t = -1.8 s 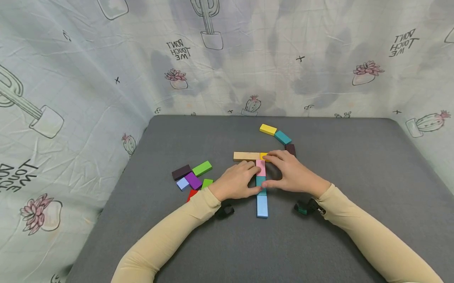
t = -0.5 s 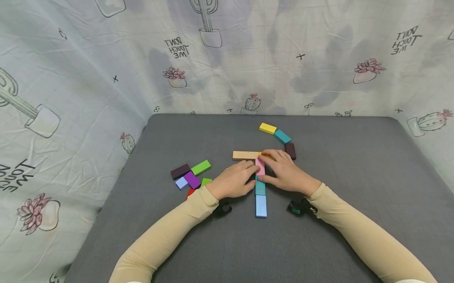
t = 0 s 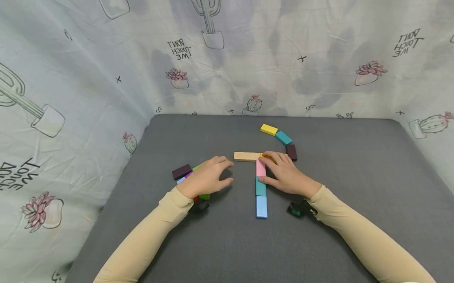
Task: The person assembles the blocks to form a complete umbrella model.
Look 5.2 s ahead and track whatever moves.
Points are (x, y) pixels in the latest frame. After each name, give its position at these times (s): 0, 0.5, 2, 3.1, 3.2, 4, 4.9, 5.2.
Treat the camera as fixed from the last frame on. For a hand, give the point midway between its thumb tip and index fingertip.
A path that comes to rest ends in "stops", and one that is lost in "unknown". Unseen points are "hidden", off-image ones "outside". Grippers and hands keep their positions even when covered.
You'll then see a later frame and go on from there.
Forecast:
green block: (204, 197) (207, 190) (227, 151) (232, 148) stops
left hand: (232, 175) (209, 192) (227, 152) (233, 150) (233, 150) (232, 150) (229, 149) (217, 155)

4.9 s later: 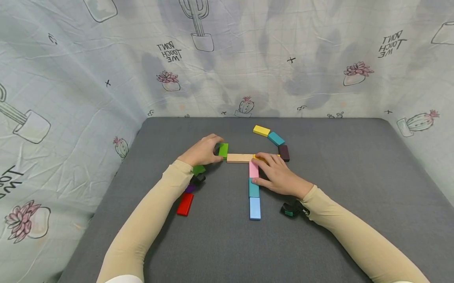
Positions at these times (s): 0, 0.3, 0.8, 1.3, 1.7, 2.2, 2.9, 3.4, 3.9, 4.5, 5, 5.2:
green block: (199, 170) (199, 170) (199, 170) (198, 169) (203, 157) (225, 133) (234, 133) stops
left hand: (221, 151) (209, 158) (195, 169) (195, 170) (202, 157) (224, 132) (232, 132) (232, 135) stops

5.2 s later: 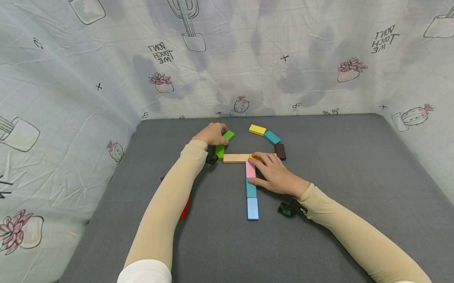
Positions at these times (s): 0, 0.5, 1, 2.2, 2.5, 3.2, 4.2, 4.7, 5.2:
purple block: (184, 187) (184, 187) (184, 187) (184, 187) (184, 187) (184, 187) (195, 169) (218, 132) (234, 120)
left hand: (226, 136) (226, 136) (226, 137) (211, 141) (192, 162) (178, 188) (192, 171) (215, 135) (230, 122)

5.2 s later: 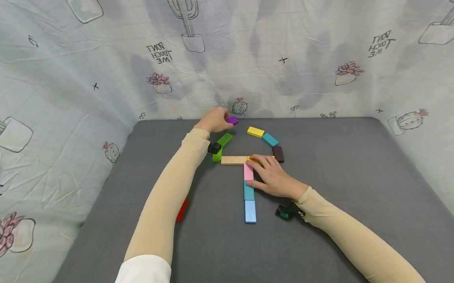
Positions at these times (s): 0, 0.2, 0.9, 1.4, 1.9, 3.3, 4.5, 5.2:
purple block: (232, 121) (236, 121) (241, 127) (242, 130) stops
left hand: (228, 123) (233, 123) (237, 129) (238, 131) (237, 132) (236, 131) (182, 160) (168, 177)

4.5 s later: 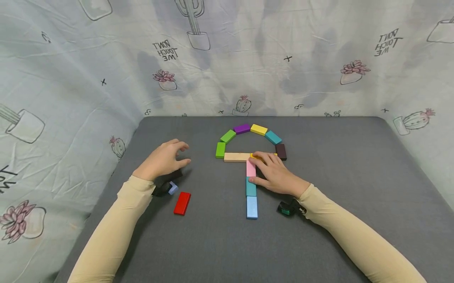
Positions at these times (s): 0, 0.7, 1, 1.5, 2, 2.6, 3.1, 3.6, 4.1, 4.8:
dark brown block: hidden (173, 173) (174, 173) (175, 173) (197, 176) (232, 216) (239, 227) (243, 230) (247, 230) (248, 230)
left hand: (186, 156) (172, 172) (172, 174) (173, 175) (196, 179) (233, 218) (240, 230) (244, 233) (246, 231) (248, 229)

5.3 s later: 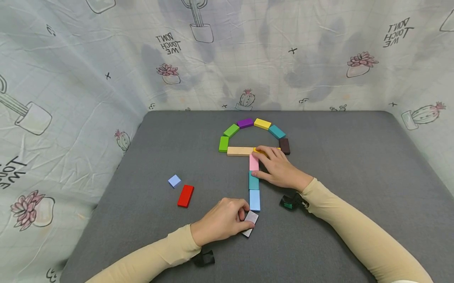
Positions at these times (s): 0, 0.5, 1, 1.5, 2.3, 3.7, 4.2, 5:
red block: (185, 196) (185, 196) (185, 196) (185, 198) (217, 213) (233, 223) stops
left hand: (249, 222) (229, 208) (192, 197) (186, 200) (218, 216) (238, 225) (238, 225) (224, 205)

